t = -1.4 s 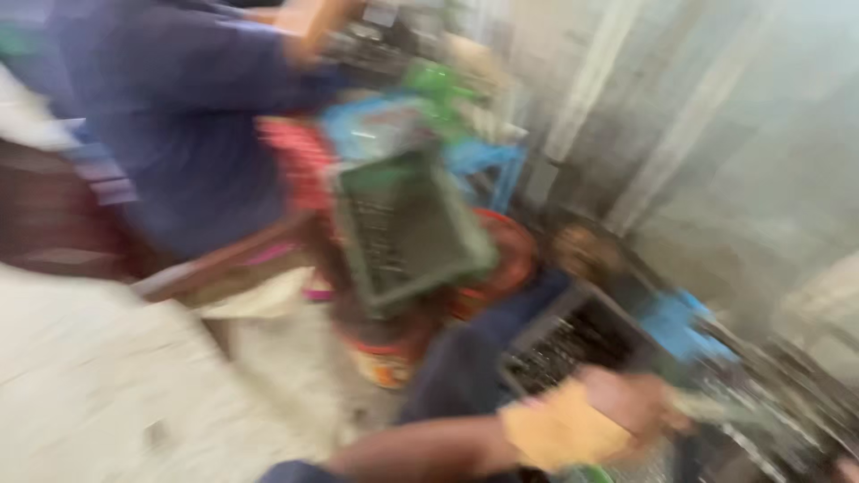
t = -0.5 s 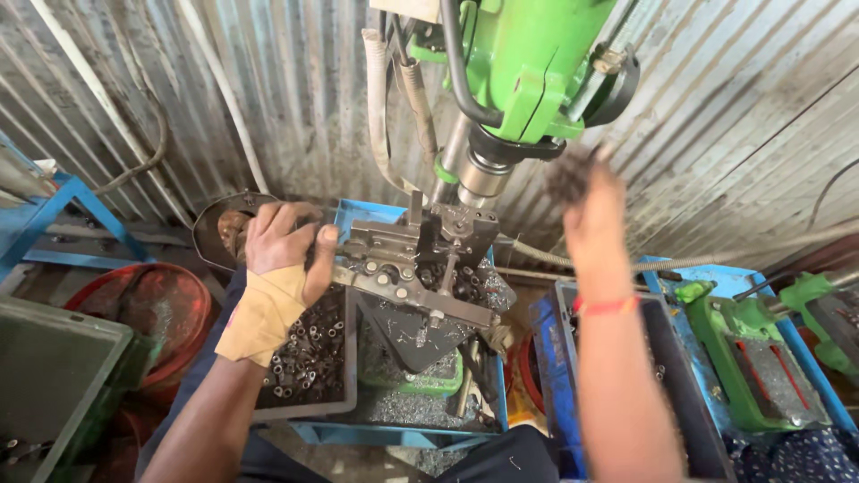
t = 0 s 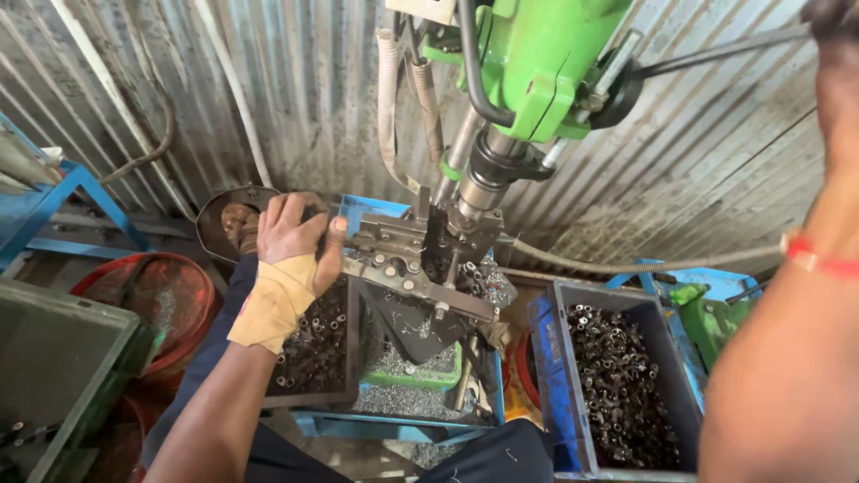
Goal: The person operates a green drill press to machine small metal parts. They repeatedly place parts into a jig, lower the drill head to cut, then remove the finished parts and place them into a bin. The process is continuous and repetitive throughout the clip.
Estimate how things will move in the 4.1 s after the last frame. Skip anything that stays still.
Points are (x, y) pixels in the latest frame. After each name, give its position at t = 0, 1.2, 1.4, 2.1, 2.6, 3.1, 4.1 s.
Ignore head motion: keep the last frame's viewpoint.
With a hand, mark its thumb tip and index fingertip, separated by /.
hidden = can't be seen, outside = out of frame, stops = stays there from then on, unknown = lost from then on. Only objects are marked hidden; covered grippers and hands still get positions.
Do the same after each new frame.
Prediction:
steel toggle clamp lever: (349, 266) (349, 265) (347, 265) (343, 285) (346, 305) (342, 306) (356, 306)
black drill press feed handle: hidden (687, 127) (684, 131) (716, 46) (632, 28) (612, 83) hidden
left hand: (342, 225)/(330, 226) (340, 225)/(326, 225) (340, 224)/(326, 224) (320, 280)/(312, 242) (328, 338)/(317, 328) (322, 340)/(310, 328) (341, 344)/(328, 333)

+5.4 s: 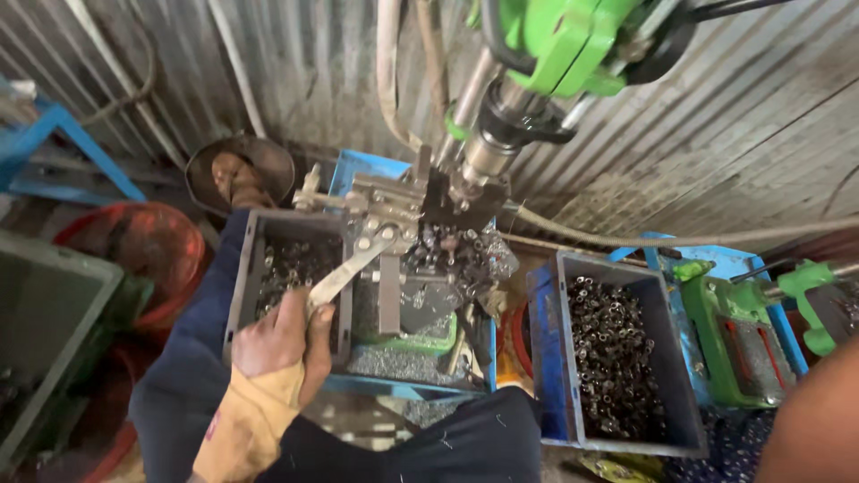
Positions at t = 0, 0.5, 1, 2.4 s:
left hand: (324, 311)/(310, 296) (338, 306)/(321, 303) (338, 306)/(324, 300) (320, 291)/(306, 274)

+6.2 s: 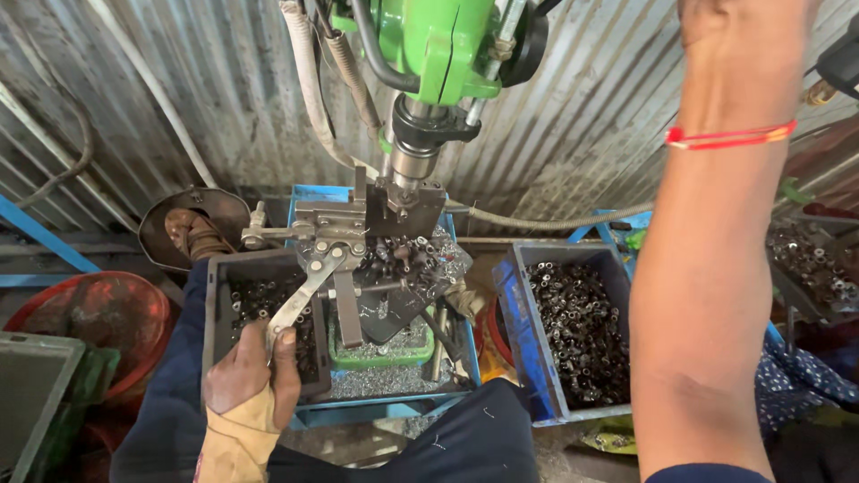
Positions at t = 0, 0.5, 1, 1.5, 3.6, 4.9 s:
steel toggle clamp lever: (301, 298) (305, 297) (309, 288) (310, 294) (304, 256) (303, 259)
black drill press feed handle: hidden hidden hidden hidden (637, 5) (612, 76)
left hand: (289, 334)/(273, 328) (295, 333)/(281, 326) (296, 331)/(281, 331) (297, 335)/(280, 330) (285, 220)/(274, 221) (283, 219)/(271, 219)

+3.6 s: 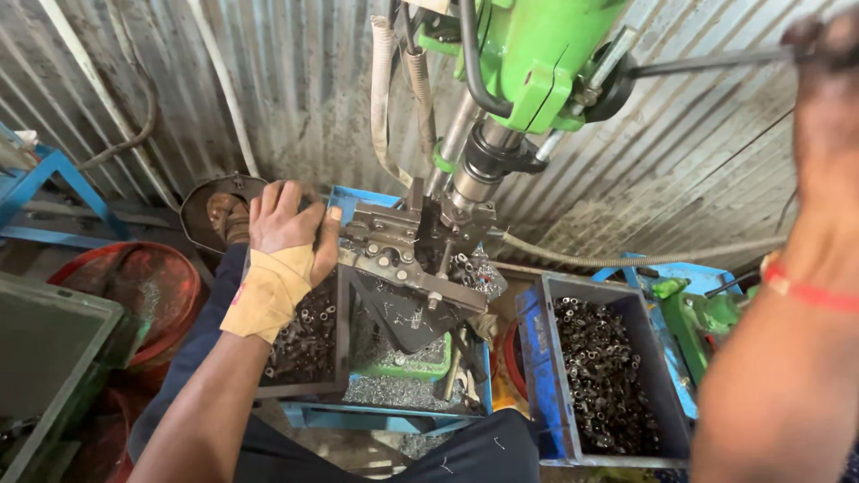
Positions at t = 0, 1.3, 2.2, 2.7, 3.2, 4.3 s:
steel toggle clamp lever: (346, 256) (345, 259) (343, 277) (348, 290) stops
black drill press feed handle: (718, 62) (688, 127) hidden hidden hidden hidden
left hand: (334, 218)/(323, 218) (332, 218)/(321, 215) (312, 261)/(310, 227) (329, 320)/(313, 327) stops
right hand: outside outside/(804, 187) (777, 53)/(787, 26) (465, 241)/(453, 242) (372, 374)/(378, 370) (443, 256)/(451, 245)

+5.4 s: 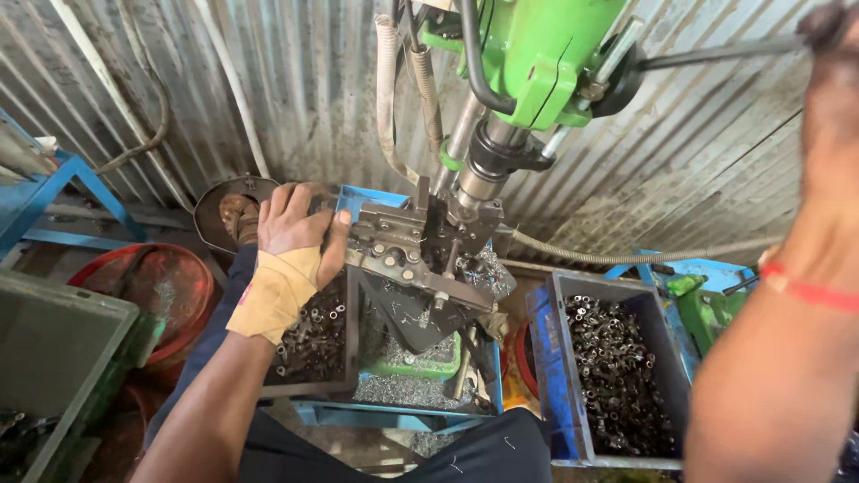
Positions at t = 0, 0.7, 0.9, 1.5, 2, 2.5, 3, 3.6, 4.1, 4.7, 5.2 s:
steel toggle clamp lever: (352, 256) (350, 258) (350, 258) (349, 257) (350, 261) (352, 287) (353, 291) (353, 291) (352, 287) (351, 258) (351, 257)
black drill press feed handle: (725, 52) (694, 109) (691, 113) (689, 121) hidden hidden hidden hidden hidden hidden (702, 18)
small metal ring part: hidden hidden hidden hidden hidden hidden hidden (479, 262) (465, 252) hidden hidden
left hand: (344, 222)/(334, 223) (341, 220)/(330, 221) (340, 219)/(330, 220) (340, 219)/(330, 222) (335, 228)/(329, 218) (334, 317)/(324, 317) (335, 318)/(324, 316) (336, 316)/(323, 321) (331, 308)/(318, 312) (344, 218)/(334, 211) (346, 215)/(329, 217)
right hand: outside outside/(829, 147) outside/(820, 165) outside/(790, 199) (767, 203)/(756, 175) (464, 237)/(455, 236) (429, 340)/(431, 334) (468, 262)/(471, 256) (460, 249)/(459, 247) (585, 157)/(562, 163) outside

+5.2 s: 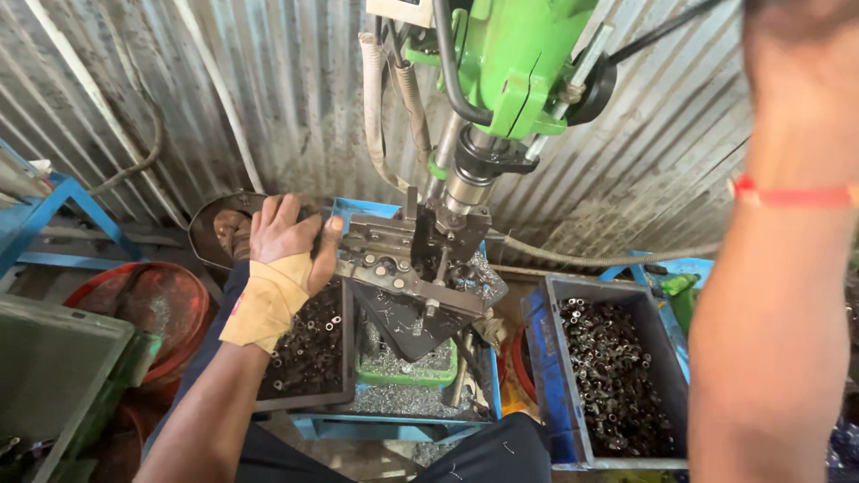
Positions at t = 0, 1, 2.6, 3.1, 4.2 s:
steel toggle clamp lever: (344, 268) (343, 269) (345, 268) (343, 270) (355, 301)
black drill press feed handle: (671, 27) (664, 117) hidden hidden hidden
left hand: (338, 227)/(321, 230) (335, 225)/(319, 227) (336, 226)/(319, 228) (336, 229)/(320, 231) (340, 329)/(328, 334)
right hand: outside outside/(798, 178) unknown

